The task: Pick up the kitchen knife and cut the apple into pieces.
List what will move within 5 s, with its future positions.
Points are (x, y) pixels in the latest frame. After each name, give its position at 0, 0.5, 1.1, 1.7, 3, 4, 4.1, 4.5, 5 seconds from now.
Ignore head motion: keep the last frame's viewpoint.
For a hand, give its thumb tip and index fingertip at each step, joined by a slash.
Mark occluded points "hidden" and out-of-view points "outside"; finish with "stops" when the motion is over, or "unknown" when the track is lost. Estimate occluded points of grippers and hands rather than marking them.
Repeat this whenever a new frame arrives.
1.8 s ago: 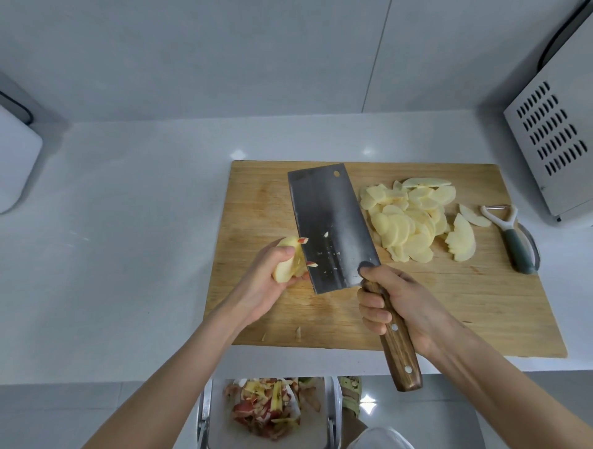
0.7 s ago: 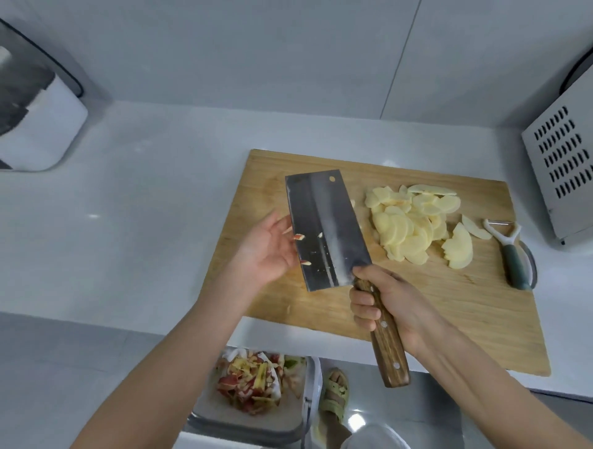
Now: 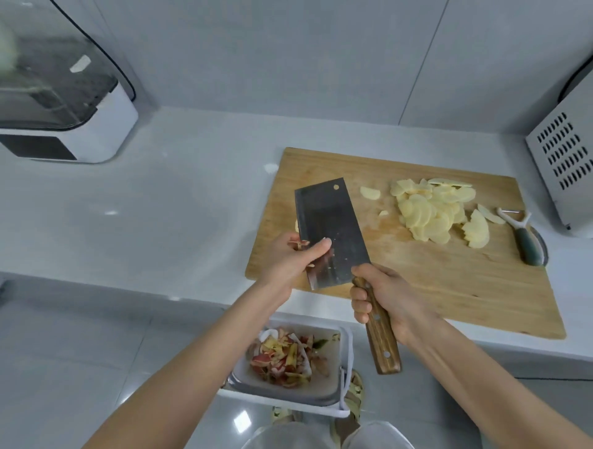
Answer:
steel cleaver with wooden handle: (342, 257) (324, 285) (365, 294) (397, 251) (378, 211) (388, 210) (390, 212) (399, 218) (395, 223)
peeled apple half: (297, 226) (297, 226) (297, 226) (297, 226) (345, 217) (368, 227) (370, 228) (371, 232) (376, 227)
left hand: (329, 240)/(313, 242) (274, 259)/(270, 281) (299, 333)/(299, 335) (317, 316)/(305, 319) (342, 212)/(335, 213) (368, 232)/(357, 221) (370, 231)/(357, 221) (368, 246)/(373, 222) (375, 232)/(372, 222)
right hand: (348, 273)/(360, 280) (332, 302)/(341, 310) (368, 312)/(373, 323) (401, 268)/(407, 273) (393, 238)/(400, 248) (403, 237)/(412, 248) (408, 238)/(417, 248) (413, 245)/(420, 257) (419, 246)/(418, 259)

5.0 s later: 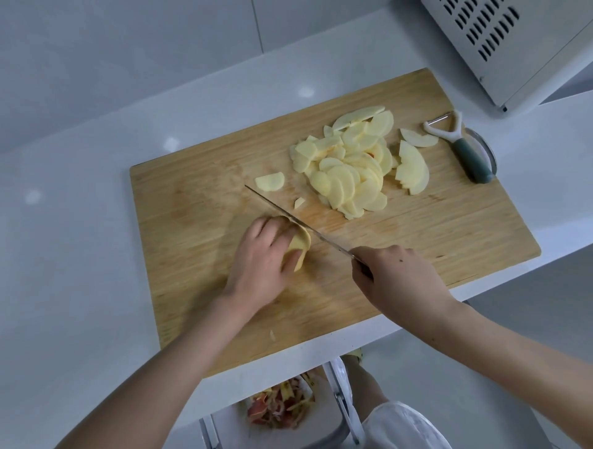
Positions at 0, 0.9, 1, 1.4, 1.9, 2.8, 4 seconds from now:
steel cleaver with wooden handle: (315, 232) (299, 227) (303, 232) (301, 231) (306, 236) (300, 236) (289, 228)
right hand: (358, 253)/(364, 270) (339, 246)/(341, 255) (349, 255)/(346, 258) (343, 252)/(349, 261) (355, 264)/(354, 269) (345, 251)/(342, 255) (333, 242)/(334, 255)

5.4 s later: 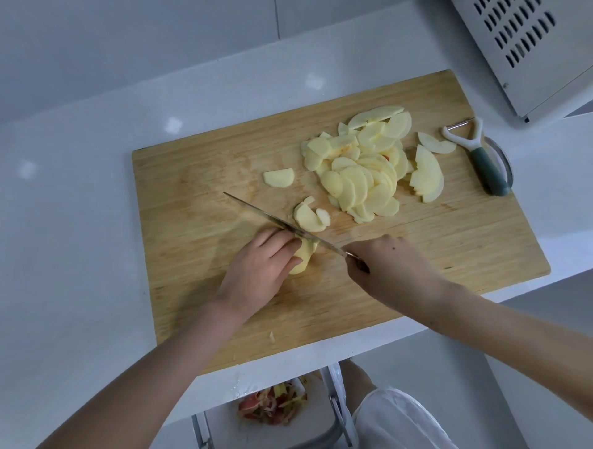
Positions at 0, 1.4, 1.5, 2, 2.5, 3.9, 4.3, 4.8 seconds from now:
steel cleaver with wooden handle: (301, 232) (304, 237) (300, 236) (300, 230) (287, 233) (293, 240) (283, 234) (293, 242)
left hand: (297, 252)/(295, 239) (296, 253)/(293, 244) (296, 253)/(293, 244) (293, 257)/(292, 247) (293, 258)/(291, 246) (291, 259)/(286, 249) stops
right hand: (349, 250)/(359, 270) (353, 255)/(372, 275) (349, 251)/(365, 270) (345, 252)/(361, 268) (330, 252)/(344, 269) (344, 259)/(361, 278) (326, 258)/(337, 275) (342, 263)/(359, 282)

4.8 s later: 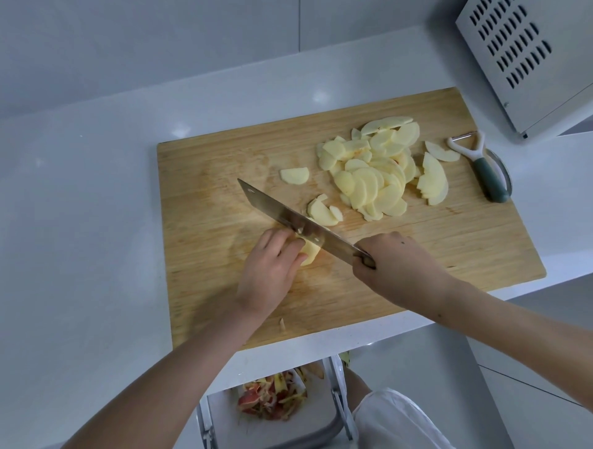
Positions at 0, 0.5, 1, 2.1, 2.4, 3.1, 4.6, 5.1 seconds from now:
steel cleaver with wooden handle: (310, 230) (308, 223) (312, 233) (299, 230) (294, 226) (286, 228) (289, 231) (293, 229)
left hand: (302, 249)/(298, 241) (297, 261)/(295, 246) (298, 264)/(294, 247) (300, 259)/(295, 247) (298, 260)/(294, 246) (297, 260)/(292, 247) (291, 257)/(286, 249) (288, 255)/(285, 247)
right hand: (355, 252)/(372, 268) (346, 250)/(366, 265) (358, 256)/(378, 272) (340, 254)/(358, 267) (334, 252)/(354, 266) (325, 252)/(341, 266) (332, 256)/(350, 271) (334, 257)/(357, 272)

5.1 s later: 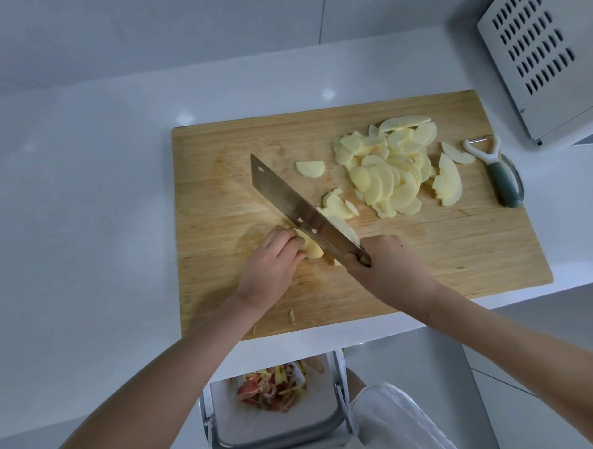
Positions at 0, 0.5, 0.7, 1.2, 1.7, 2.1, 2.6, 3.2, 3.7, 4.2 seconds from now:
steel cleaver with wooden handle: (311, 221) (296, 219) (303, 213) (306, 220) (307, 213) (297, 220) (292, 217) (296, 221) (293, 216) (293, 211)
right hand: (350, 251)/(374, 267) (332, 248)/(348, 261) (337, 246)/(358, 259) (342, 251)/(361, 267) (339, 248)/(360, 264) (331, 252)/(348, 267) (324, 249)/(342, 264) (330, 255)/(347, 273) (324, 250)/(342, 264) (320, 249)/(336, 267)

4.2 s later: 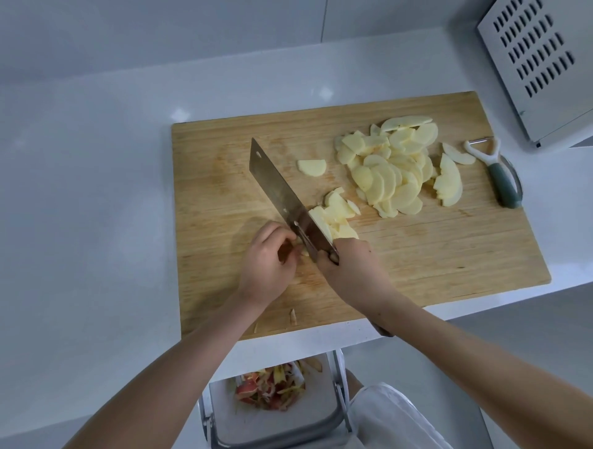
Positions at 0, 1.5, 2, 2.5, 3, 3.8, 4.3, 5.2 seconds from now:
steel cleaver with wooden handle: (296, 210) (454, 226) (460, 197) (433, 190) (369, 230) (344, 253) (338, 252) (347, 263)
peeled apple half: (302, 245) (327, 239) (326, 207) (338, 178) stops
left hand: (297, 245)/(293, 242) (314, 184)/(312, 179) (362, 219)/(324, 183) (315, 149)/(313, 144) (253, 161)/(260, 165) (274, 167)/(274, 165) (320, 211)/(318, 216) (285, 365)/(293, 373)
right hand: (323, 248)/(339, 267) (472, 258)/(487, 237) (462, 240)/(473, 239) (456, 239)/(472, 240) (404, 248)/(413, 251) (383, 276)/(377, 265) (378, 275)/(373, 251) (355, 304)/(355, 308)

